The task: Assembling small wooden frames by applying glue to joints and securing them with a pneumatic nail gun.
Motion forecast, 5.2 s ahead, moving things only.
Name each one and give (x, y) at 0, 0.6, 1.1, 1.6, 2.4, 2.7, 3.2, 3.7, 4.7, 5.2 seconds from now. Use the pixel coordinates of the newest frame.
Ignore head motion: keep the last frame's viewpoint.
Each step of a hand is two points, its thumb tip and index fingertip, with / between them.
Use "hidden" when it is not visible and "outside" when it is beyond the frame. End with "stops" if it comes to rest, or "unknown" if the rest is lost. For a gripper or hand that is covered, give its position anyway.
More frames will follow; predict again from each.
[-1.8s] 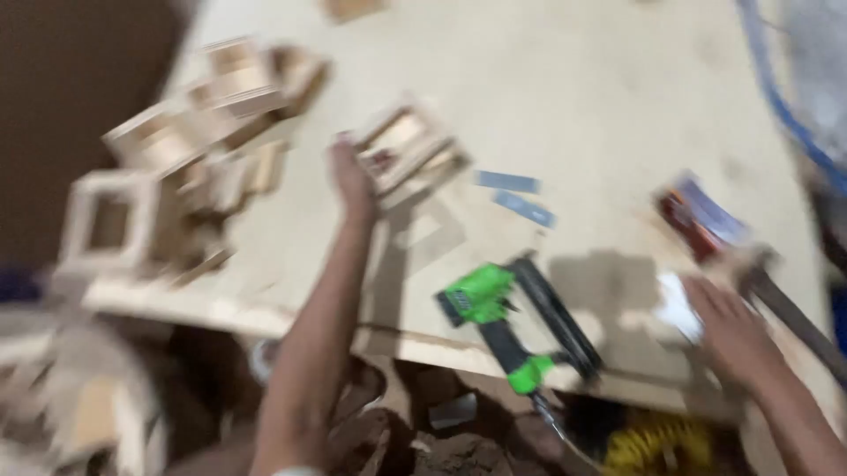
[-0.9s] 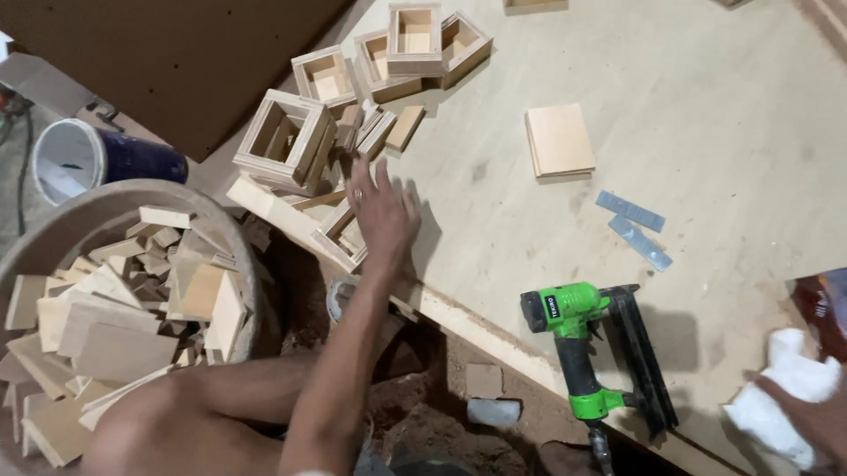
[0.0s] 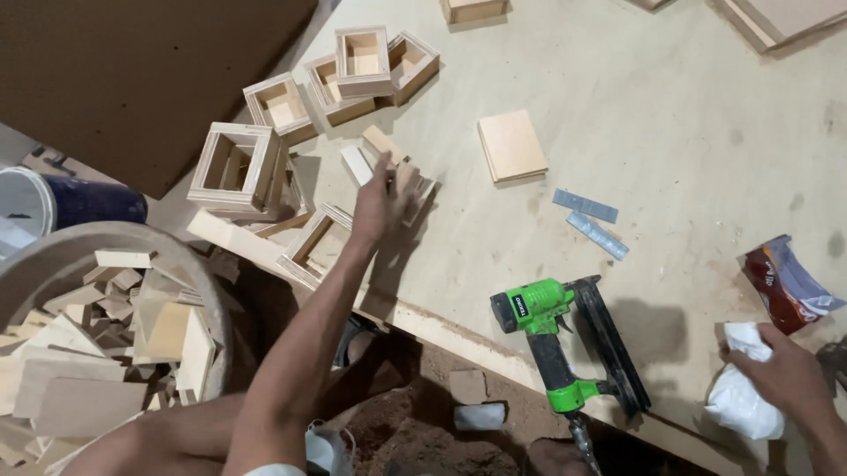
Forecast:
white plastic glue bag: (744, 383) (657, 377) (663, 359) (687, 357) (728, 338) (688, 334) stops
brown-faced plywood strip: (408, 182) (587, 327) (569, 335) (565, 335) (461, 247) (503, 260) (551, 265) (537, 282) (534, 286) (517, 289)
pale-faced plywood strip: (417, 198) (411, 196) (411, 196) (411, 196) (411, 196) (411, 196) (414, 188) (409, 192) (428, 235) (431, 241)
left hand: (417, 189)/(389, 151) (583, 342)/(605, 311) (570, 349)/(587, 318) (557, 350)/(573, 316) (462, 253)/(438, 211) (486, 259)/(466, 218) (432, 197)/(398, 179) (415, 199)/(407, 180) (410, 205)/(445, 212) (432, 223)/(458, 207)
right hand: (725, 351)/(747, 355) (672, 372)/(650, 320) (683, 366)/(645, 299) (675, 346)/(660, 302) (721, 304)/(768, 313) (611, 297)/(651, 277) (545, 299)/(526, 272) (548, 285)/(516, 294) (551, 278)/(525, 265) (501, 304)/(540, 263)

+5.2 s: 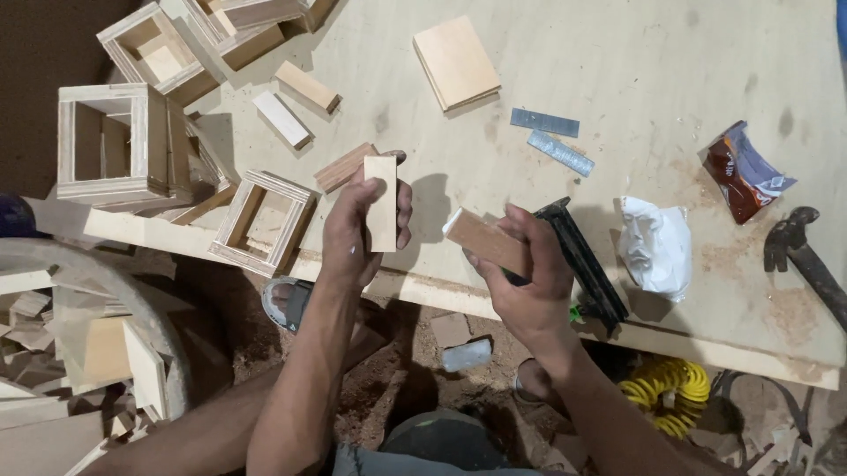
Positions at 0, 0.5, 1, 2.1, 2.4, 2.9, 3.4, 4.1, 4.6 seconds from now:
brown-faced plywood strip: (487, 242) (492, 235) (492, 235) (430, 218) (427, 234) (428, 248) stops
pale-faced plywood strip: (381, 204) (379, 202) (383, 205) (380, 228) (391, 233) (401, 240) stops
left hand: (378, 184)/(406, 157) (369, 168)/(389, 153) (346, 165)/(399, 161) (405, 249)/(393, 207) (404, 249)/(407, 212) (416, 262)/(416, 221) stops
right hand: (471, 260)/(509, 210) (529, 208)/(494, 209) (512, 232)/(482, 206) (420, 240)/(438, 207) (419, 247)/(416, 217) (408, 262)/(422, 232) stops

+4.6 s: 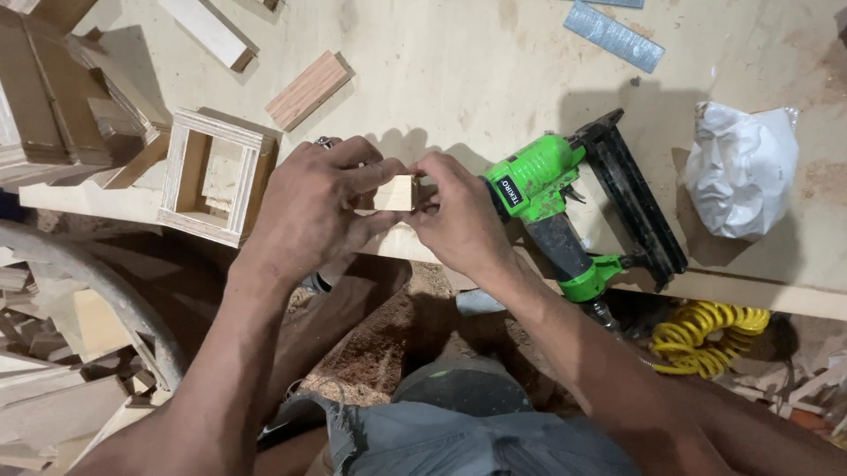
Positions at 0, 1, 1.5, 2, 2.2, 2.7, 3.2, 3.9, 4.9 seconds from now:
green pneumatic nail gun: (570, 204) (570, 204) (567, 204) (572, 208) (642, 199) (507, 181) (507, 168) (666, 172) (684, 172)
brown-faced plywood strip: (422, 193) (423, 192) hidden hidden hidden hidden hidden hidden (360, 209)
pale-faced plywood strip: (390, 193) (395, 193) (404, 194) (417, 184) (417, 186) (415, 186) (418, 185) (416, 180) hidden
yellow coiled air hose: (708, 337) (708, 337) (708, 337) (719, 340) (720, 382) (719, 354) (712, 354) (665, 397) (653, 383)
left hand: (409, 222)/(403, 168) (414, 220)/(405, 165) (403, 218)/(401, 187) (420, 211)/(396, 197) (427, 210)/(385, 200) (428, 202)/(391, 192) (435, 205)/(393, 187) (430, 207)/(402, 179) (298, 111)/(263, 60)
right hand: (397, 213)/(409, 180) (407, 208)/(406, 173) (513, 246)/(591, 148) (550, 258)/(605, 173) (631, 255)/(646, 234) (514, 251)/(509, 223) (522, 239)/(498, 187) (647, 212)/(665, 232) (680, 184)/(682, 221)

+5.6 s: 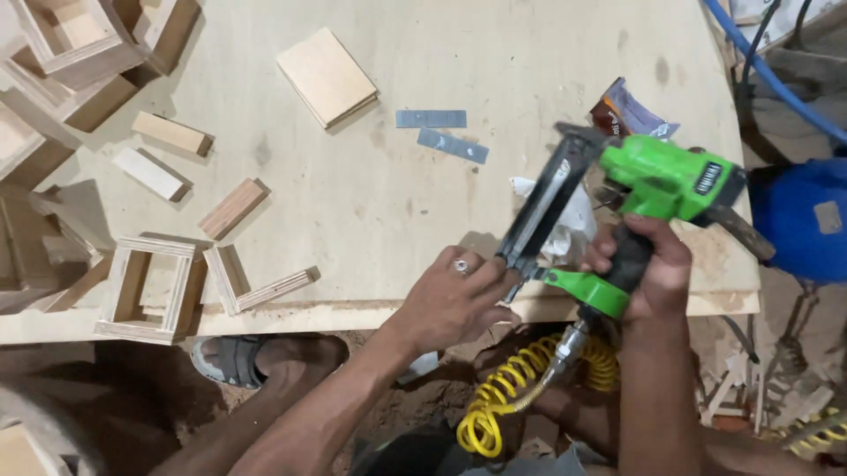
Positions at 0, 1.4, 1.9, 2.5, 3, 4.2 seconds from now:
green pneumatic nail gun: (622, 205) (651, 226) (659, 227) (625, 232) (610, 247) (600, 245)
silver strip of brad nails: (453, 145) (558, 191) (572, 193) hidden hidden hidden
yellow coiled air hose: (523, 377) (561, 399) (567, 406) (559, 415) (536, 429) (523, 418)
left hand: (524, 318)/(514, 277) (560, 201)/(541, 203) (569, 210)/(556, 193) (555, 252)/(535, 214) (532, 242)/(527, 218) (538, 251)/(523, 261)
right hand: (633, 216)/(616, 238) (621, 224)/(604, 259) (627, 223)/(607, 262) (619, 218)/(602, 249) (567, 244)/(581, 253) (571, 236)/(569, 281)

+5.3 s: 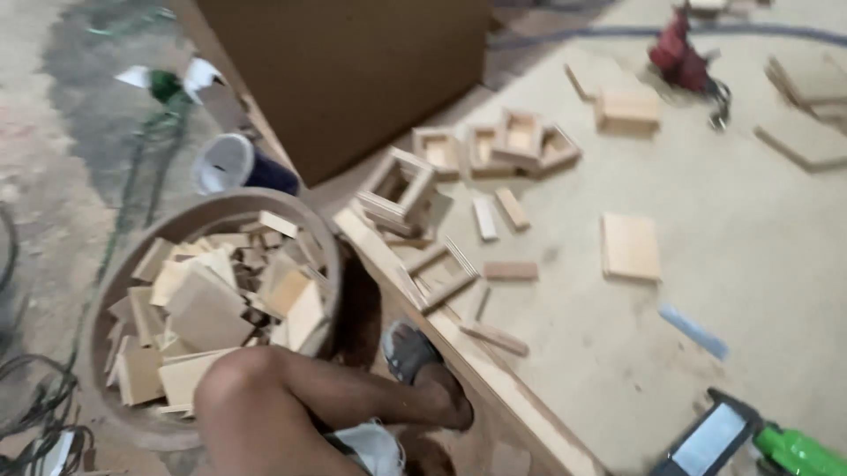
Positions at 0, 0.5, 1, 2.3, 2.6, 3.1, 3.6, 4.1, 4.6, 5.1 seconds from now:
green pneumatic nail gun: hidden hidden (623, 431) (645, 445) stops
brown-faced plywood strip: (496, 338) (496, 338) (496, 338) (503, 341) (511, 334) (555, 371) (556, 367) (550, 364) (547, 357) (547, 355)
pale-faced plywood strip: (474, 303) (474, 303) (474, 303) hidden hidden (542, 346) (549, 353) (542, 351) (543, 344) (540, 343)

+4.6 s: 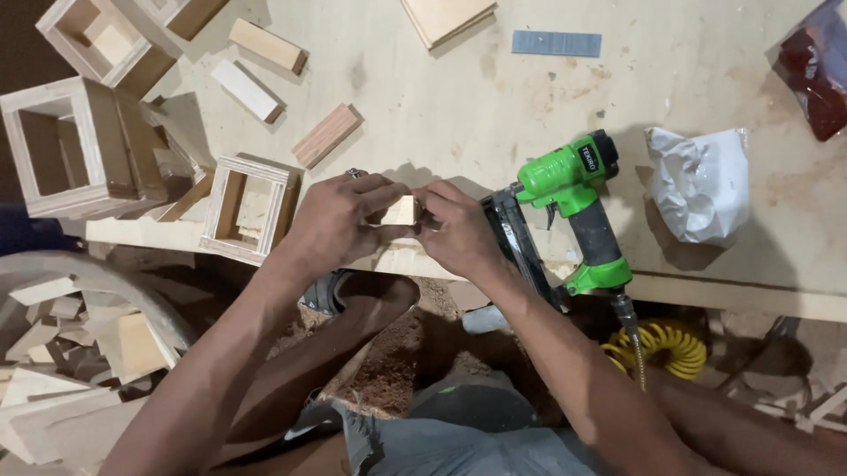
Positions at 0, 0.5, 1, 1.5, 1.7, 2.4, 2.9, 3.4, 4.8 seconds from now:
green pneumatic nail gun: (561, 212) (561, 212) (557, 217) (564, 210) (517, 191) (491, 188) (502, 179) (552, 143) (554, 192)
brown-faced plywood strip: (418, 212) (415, 212) hidden hidden hidden hidden hidden hidden (422, 142)
pale-faced plywood strip: (397, 212) (394, 211) (412, 210) (431, 200) (433, 199) (441, 198) (440, 199) (427, 195) (388, 184)
reddish plywood strip: (326, 135) (326, 135) (326, 135) (326, 135) (326, 135) (326, 135) (326, 135) (326, 135) (329, 110)
yellow coiled air hose: (655, 350) (655, 350) (612, 397) (634, 406) (671, 369) (648, 364) (652, 367) (662, 368) (653, 376)
left hand: (413, 232)/(411, 194) (406, 231)/(406, 195) (412, 229)/(402, 213) (425, 223)/(398, 213) (429, 229)/(394, 215) (416, 211)/(399, 215) (405, 205)/(395, 219) (416, 219)/(405, 199) (333, 143)/(313, 126)
right hand: (414, 223)/(404, 195) (413, 227)/(407, 196) (547, 228)/(583, 215) (551, 263)/(547, 247) (503, 261)/(488, 201) (476, 254)/(470, 201) (481, 246)/(478, 198) (522, 212)/(530, 183) (653, 162)/(677, 140)

